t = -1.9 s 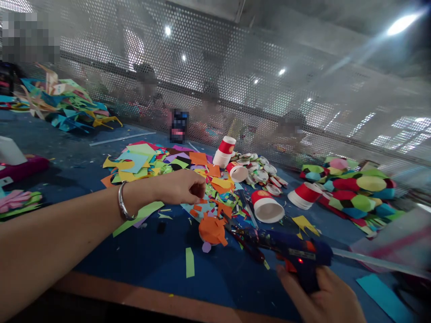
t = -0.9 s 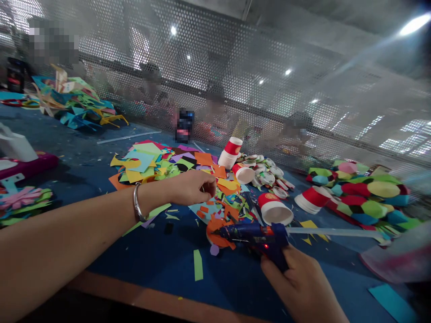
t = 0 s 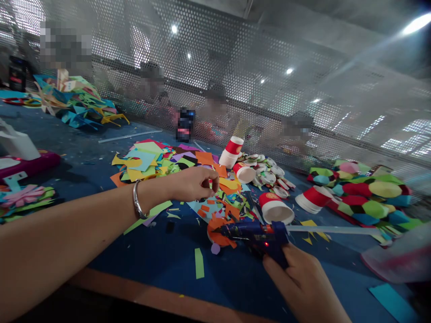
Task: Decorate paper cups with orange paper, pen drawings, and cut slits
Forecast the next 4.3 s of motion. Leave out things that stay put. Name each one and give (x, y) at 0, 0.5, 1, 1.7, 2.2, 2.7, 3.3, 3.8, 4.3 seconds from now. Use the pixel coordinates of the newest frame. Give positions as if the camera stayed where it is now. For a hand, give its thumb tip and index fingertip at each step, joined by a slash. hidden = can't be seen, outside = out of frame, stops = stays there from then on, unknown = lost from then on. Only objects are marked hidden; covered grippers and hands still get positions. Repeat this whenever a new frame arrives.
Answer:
dark blue hot glue gun: (262, 236) (273, 233) (287, 225) (268, 226) (262, 229) (260, 228) (261, 229) (264, 228) (277, 216)
left hand: (212, 196)/(215, 193) (211, 195)/(213, 193) (210, 194)/(212, 191) (216, 189)/(215, 189) (215, 191)/(215, 184) (221, 188)/(221, 182) (216, 203)/(216, 199) (204, 209)/(205, 206) (214, 226)/(212, 222)
right hand: (265, 251)/(270, 269) (263, 249)/(262, 255) (269, 247)/(283, 266) (263, 238)/(272, 257) (254, 239)/(261, 256) (257, 235)/(260, 252) (259, 237)/(265, 257) (264, 237)/(279, 261) (263, 225)/(267, 239)

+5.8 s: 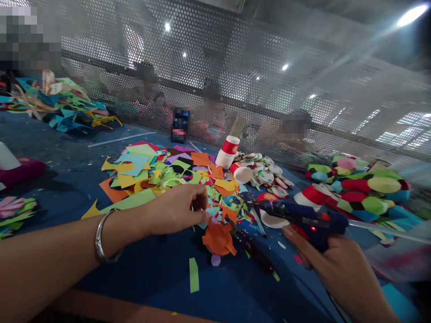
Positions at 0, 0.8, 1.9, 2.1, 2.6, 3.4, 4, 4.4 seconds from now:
paper cup bottom covered with orange paper: (218, 239) (218, 239) (221, 230) (219, 232) (224, 232) (226, 216) (230, 211) (229, 216)
left hand: (208, 219)/(203, 212) (230, 274)/(226, 216) (227, 255)/(227, 199) (227, 254)/(227, 199) (235, 228)/(235, 220) (226, 219)/(222, 214) (229, 222)/(224, 211) (224, 221)/(222, 220)

